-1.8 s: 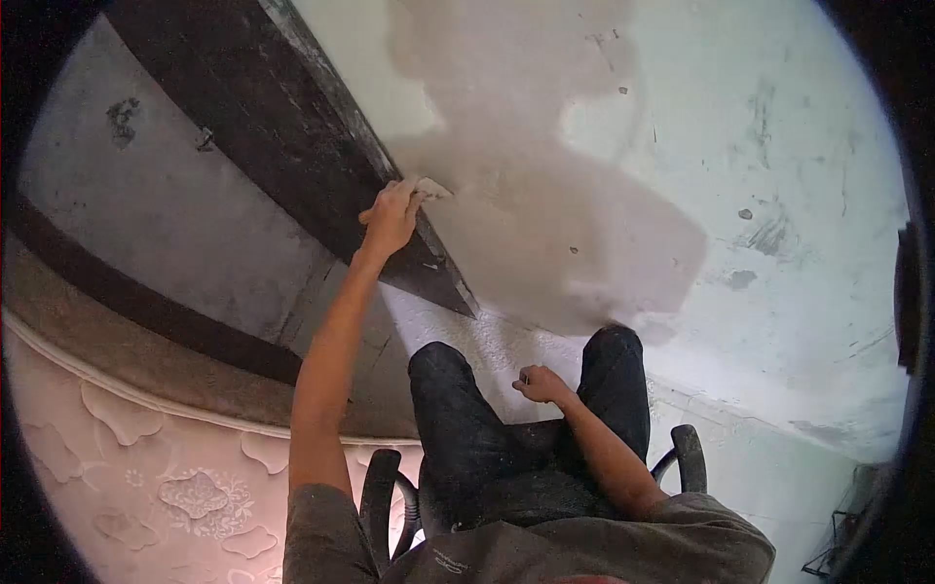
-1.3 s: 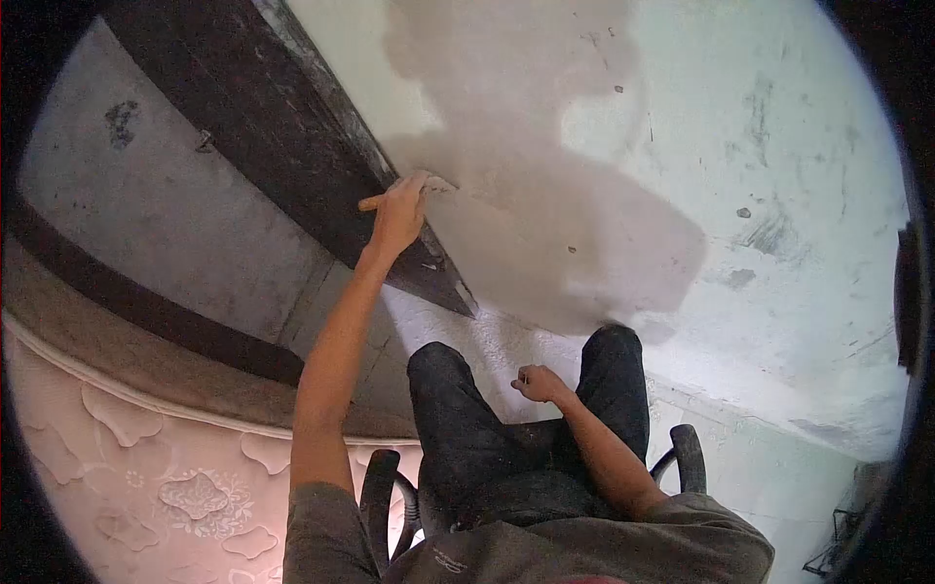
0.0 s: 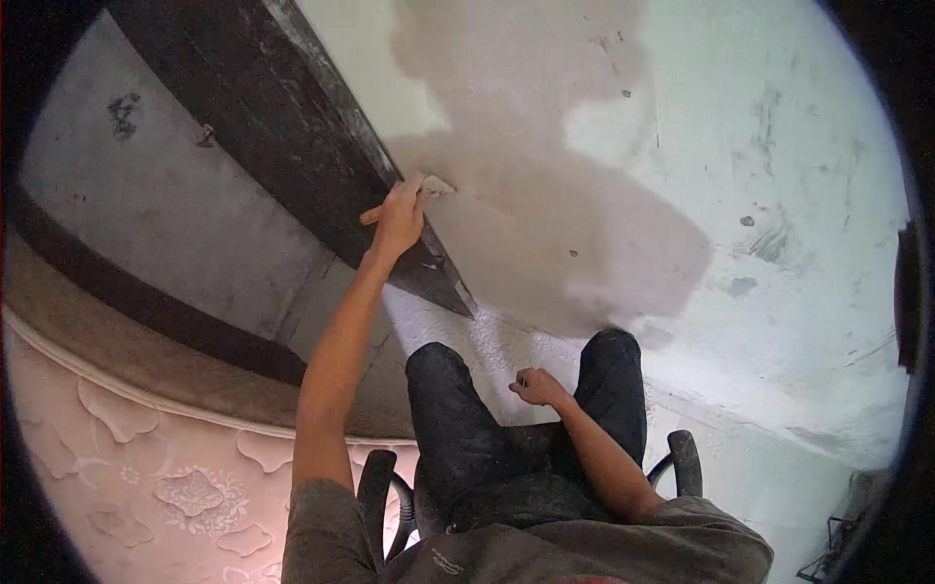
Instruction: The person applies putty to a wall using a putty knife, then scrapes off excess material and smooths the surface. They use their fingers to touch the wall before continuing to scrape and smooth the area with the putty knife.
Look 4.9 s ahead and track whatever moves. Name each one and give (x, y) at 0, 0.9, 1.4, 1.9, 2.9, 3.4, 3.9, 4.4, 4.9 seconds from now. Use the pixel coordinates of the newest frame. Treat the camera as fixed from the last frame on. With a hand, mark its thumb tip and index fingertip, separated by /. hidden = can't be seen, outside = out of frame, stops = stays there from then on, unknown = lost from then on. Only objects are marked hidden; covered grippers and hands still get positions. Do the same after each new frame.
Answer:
right hand: (513, 387)/(523, 387) (513, 385)/(521, 385) (511, 386)/(519, 385) (511, 385)/(519, 385) (511, 387)/(521, 387) (509, 387)/(518, 386) (508, 390)/(518, 387) (578, 231)/(599, 195) (578, 224)/(590, 190)

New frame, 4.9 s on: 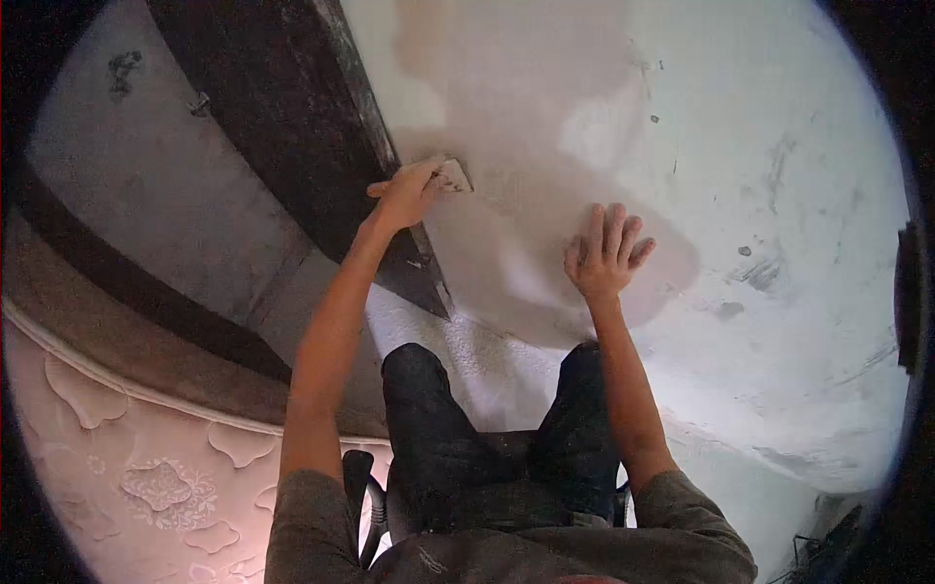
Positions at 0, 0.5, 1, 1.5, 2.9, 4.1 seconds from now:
left hand: (444, 178)/(446, 164) (433, 178)/(440, 158) (442, 189)/(446, 174) (423, 178)/(428, 160) (439, 195)/(453, 176) (433, 176)/(433, 166)

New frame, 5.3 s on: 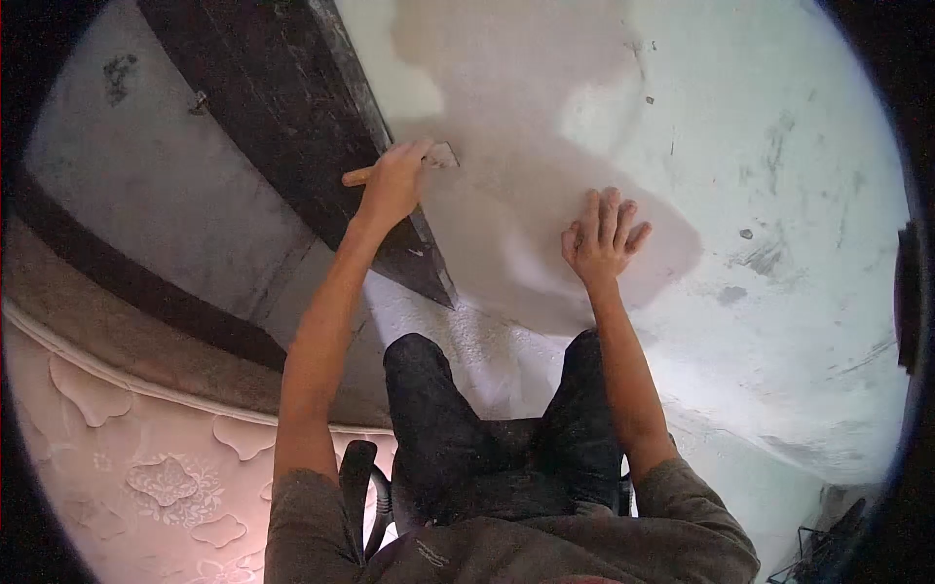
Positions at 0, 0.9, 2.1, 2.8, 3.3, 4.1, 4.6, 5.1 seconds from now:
putty knife with wooden handle: (409, 165) (419, 167) (432, 179) (430, 165) (432, 176) (427, 167) (428, 200) (437, 191)
left hand: (424, 166)/(435, 148) (441, 170)/(450, 152) (453, 185)/(467, 169) (452, 171)/(469, 148) (455, 185)/(468, 168) (449, 175)/(465, 149) (450, 210)/(467, 188) (460, 198)/(474, 181)

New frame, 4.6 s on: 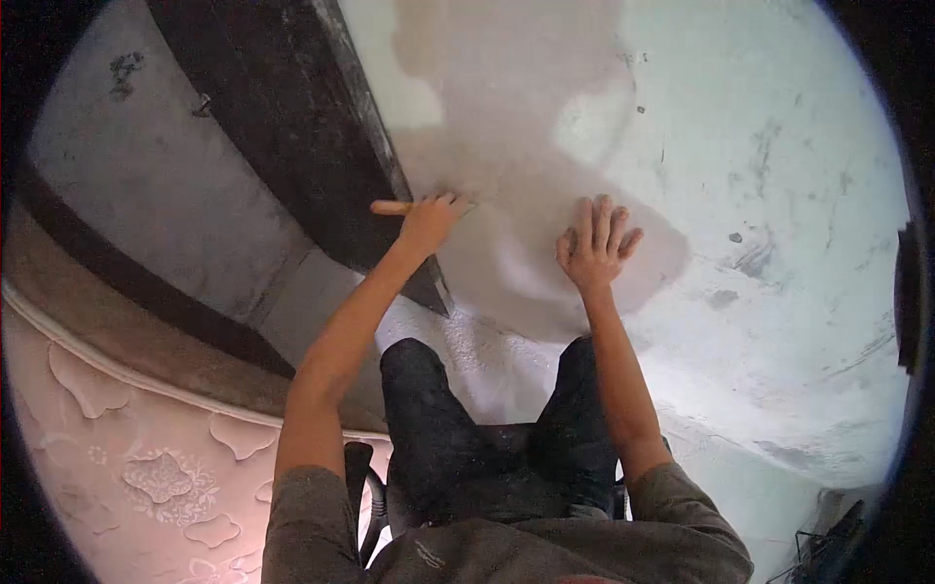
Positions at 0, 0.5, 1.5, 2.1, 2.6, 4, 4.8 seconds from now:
putty knife with wooden handle: (427, 207) (435, 199) (442, 213) (437, 214) (432, 215) (473, 315) (479, 340)
left hand: (447, 218)/(464, 197) (458, 205)/(471, 189) (464, 207)/(467, 182) (463, 202)/(461, 181) (460, 206)/(456, 183) (460, 300)/(459, 291) (466, 327)/(474, 322)
right hand: (576, 228)/(585, 198) (576, 229)/(585, 199) (574, 230)/(585, 198) (576, 230)/(585, 198) (576, 230)/(585, 198) (509, 324)/(511, 292) (488, 351)/(490, 344)

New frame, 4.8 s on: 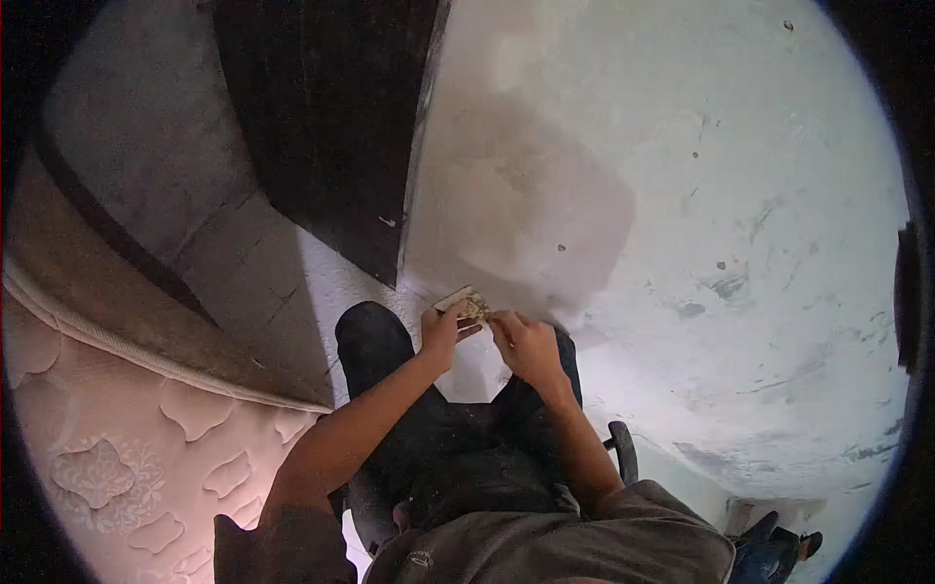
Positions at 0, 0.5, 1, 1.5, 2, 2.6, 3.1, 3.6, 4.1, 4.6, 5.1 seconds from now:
putty knife with wooden handle: (481, 315) (499, 325) (561, 226) (531, 167) (534, 164) (529, 152) (525, 151) (531, 153) (524, 187) (471, 308) (481, 303)
left hand: (464, 301)/(468, 297) (470, 308)/(469, 314) (484, 323)/(473, 329) (492, 333)/(478, 333) (498, 341)/(485, 339) (501, 345)/(488, 344) (500, 345)/(487, 344) (494, 339)/(481, 341) (492, 327)/(480, 329) (452, 297)/(460, 320) (461, 302)/(460, 323)
right hand: (498, 327)/(500, 321) (517, 348)/(518, 324) (574, 234)/(580, 229) (537, 175)/(550, 173) (538, 170)/(550, 166) (528, 161)/(542, 156) (532, 171)/(537, 162) (541, 176)/(542, 164) (544, 203)/(548, 198) (515, 315)/(512, 325) (503, 330)/(511, 318)

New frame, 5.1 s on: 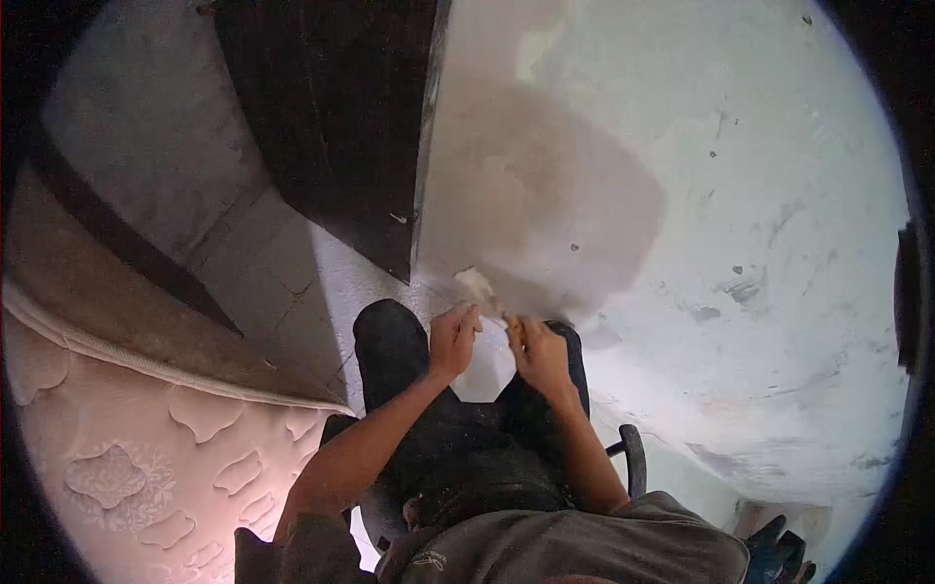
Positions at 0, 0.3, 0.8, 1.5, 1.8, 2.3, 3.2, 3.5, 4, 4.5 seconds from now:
putty knife with wooden handle: (491, 305) (559, 215) (547, 189) (545, 193) (547, 196) (538, 196) (527, 208) stops
left hand: (471, 305)/(470, 325) (486, 313)/(481, 331) (493, 320)/(484, 334) stops
right hand: (513, 333)/(521, 320) (561, 241)/(571, 231) (554, 213)/(564, 210) (553, 215)/(564, 215) (552, 218)/(562, 216) (544, 217)/(553, 215) (525, 226)/(533, 226) (526, 225)/(535, 225) (522, 232)/(530, 236) (521, 218)/(526, 216)

